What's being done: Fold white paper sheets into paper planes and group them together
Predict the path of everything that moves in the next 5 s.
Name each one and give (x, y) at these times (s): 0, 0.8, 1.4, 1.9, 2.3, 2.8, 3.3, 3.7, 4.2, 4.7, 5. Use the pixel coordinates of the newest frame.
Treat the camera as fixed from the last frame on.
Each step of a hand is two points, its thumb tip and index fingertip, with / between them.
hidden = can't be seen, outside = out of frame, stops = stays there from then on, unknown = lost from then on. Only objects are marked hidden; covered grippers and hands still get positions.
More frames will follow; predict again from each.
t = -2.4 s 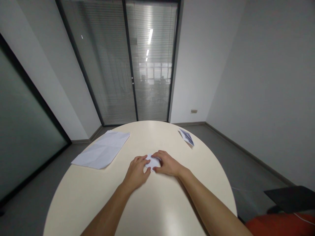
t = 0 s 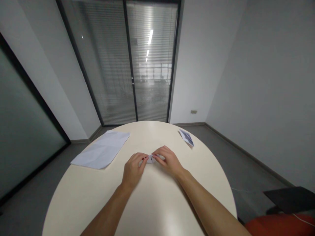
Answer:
folded white paper boat: (150, 159) (149, 156) (148, 150) (148, 153) (149, 158) (150, 158) (149, 161) stops
left hand: (147, 158)/(149, 157) (139, 154)/(140, 154) (132, 152)/(132, 151) (134, 155)/(132, 150) (142, 159)/(143, 151) (143, 160)/(146, 154) (143, 164)/(149, 158) (146, 164)/(150, 159) (147, 165)/(150, 161) (147, 164)/(149, 160) (147, 165)/(148, 160)
right hand: (154, 156)/(152, 156) (160, 150)/(158, 150) (165, 147)/(164, 147) (164, 148)/(163, 148) (163, 152)/(161, 151) (161, 155)/(157, 150) (152, 169)/(148, 158) (155, 163)/(149, 158) (155, 164)/(152, 159) stops

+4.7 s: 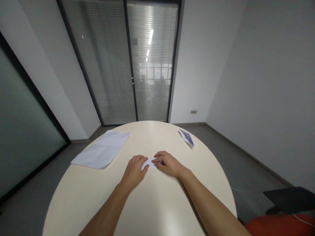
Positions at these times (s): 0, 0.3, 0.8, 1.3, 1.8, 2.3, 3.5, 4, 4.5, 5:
folded white paper boat: (150, 163) (150, 163) (150, 162) (151, 162) (152, 150) (163, 142) (175, 138) (178, 138) stops
left hand: (147, 164)/(149, 160) (147, 164)/(148, 160) (146, 163)/(148, 159) (146, 160)/(148, 158) (142, 159)/(141, 147) (143, 164)/(144, 157) (142, 165)/(143, 158) (141, 161)/(142, 156) (115, 157)/(113, 153) (109, 155)/(111, 151)
right hand: (156, 164)/(152, 161) (155, 164)/(151, 161) (155, 163)/(152, 156) (156, 160)/(153, 158) (164, 153)/(160, 150) (175, 151)/(168, 148) (178, 149)/(177, 142) (162, 152)/(159, 149) (163, 159)/(159, 157) (164, 159)/(159, 158)

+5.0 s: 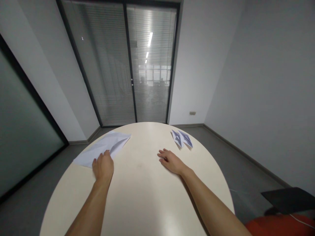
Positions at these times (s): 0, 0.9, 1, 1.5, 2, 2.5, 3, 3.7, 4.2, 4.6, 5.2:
white paper sheet: (103, 148) (152, 162) (151, 165) (150, 172) (152, 176) (153, 192) (154, 190) (151, 169) (148, 165) (149, 162) (148, 157)
left hand: (106, 156)/(108, 152) (156, 178)/(156, 179) (156, 175)/(156, 180) (152, 175)/(151, 162) (150, 170)/(149, 165) (145, 168)/(145, 158) (145, 167)/(144, 158) (150, 174)/(151, 161) (145, 167)/(146, 158) (148, 170)/(148, 159) (148, 170)/(148, 159)
right hand: (161, 160)/(157, 158) (155, 159)/(155, 150) (153, 164)/(153, 154) (155, 160)/(157, 150) (157, 160)/(158, 150) (152, 175)/(148, 160) (151, 169)/(152, 154) (153, 161)/(152, 151) (150, 170)/(149, 157) (151, 167)/(149, 156) (151, 167)/(149, 155)

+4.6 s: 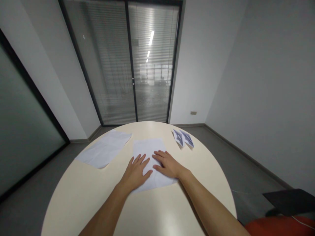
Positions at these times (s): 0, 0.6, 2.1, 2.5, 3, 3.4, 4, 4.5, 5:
white paper sheet: (151, 162) (150, 157) (148, 154) (148, 154) (148, 154) (149, 153) stops
left hand: (151, 170)/(150, 159) (151, 170)/(150, 159) (147, 165)/(145, 157) (147, 166)/(145, 158) (149, 168)/(150, 163) (148, 169)/(151, 166) (144, 162)/(146, 163) (143, 160)/(144, 160) (140, 159)/(141, 156)
right hand: (154, 167)/(151, 156) (154, 167)/(152, 155) (153, 179)/(149, 163) (154, 178)/(150, 166) (154, 174)/(152, 167) (156, 167)/(154, 166) (159, 161)/(157, 162) (161, 154)/(160, 156) (163, 151)/(164, 152)

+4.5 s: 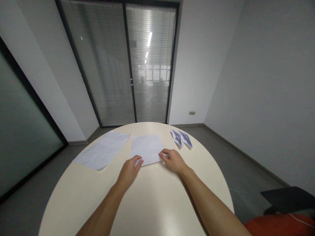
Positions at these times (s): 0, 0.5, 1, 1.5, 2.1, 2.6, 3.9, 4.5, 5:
white paper sheet: (147, 151) (149, 152) (149, 153) (149, 151) (150, 148) (150, 149) (149, 151) (149, 157) (150, 158)
left hand: (142, 160)/(143, 160) (139, 159)/(140, 156) (138, 157)/(138, 154) (133, 153)/(133, 153) (134, 153)/(131, 150) (133, 152)/(131, 152) (133, 157)/(131, 153) (133, 160)/(133, 156) (143, 167)/(144, 159)
right hand: (160, 154)/(159, 156) (162, 150)/(163, 152) (163, 149)/(164, 150) (166, 149)/(166, 143) (169, 144)/(169, 143) (169, 145)/(169, 143) (168, 150)/(167, 146) (168, 153)/(166, 150) (169, 153)/(166, 150)

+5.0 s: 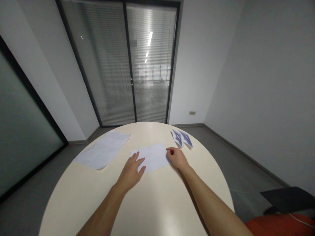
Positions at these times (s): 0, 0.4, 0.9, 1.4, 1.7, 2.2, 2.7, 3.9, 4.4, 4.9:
white paper sheet: (150, 158) (150, 162) (151, 162) (149, 167) (150, 168) (151, 170) (150, 170) (152, 163) (149, 161) (151, 166)
left hand: (143, 166)/(144, 159) (146, 168)/(149, 161) (145, 167)/(150, 162) (145, 166)/(148, 158) stops
right hand: (169, 152)/(166, 150) (156, 159)/(153, 150) (156, 162)/(154, 152) (152, 172)/(148, 160) (152, 170)/(147, 160) (155, 163)/(155, 152) (152, 168)/(149, 157) (158, 158)/(158, 149) (154, 165)/(153, 153) (152, 163)/(150, 153)

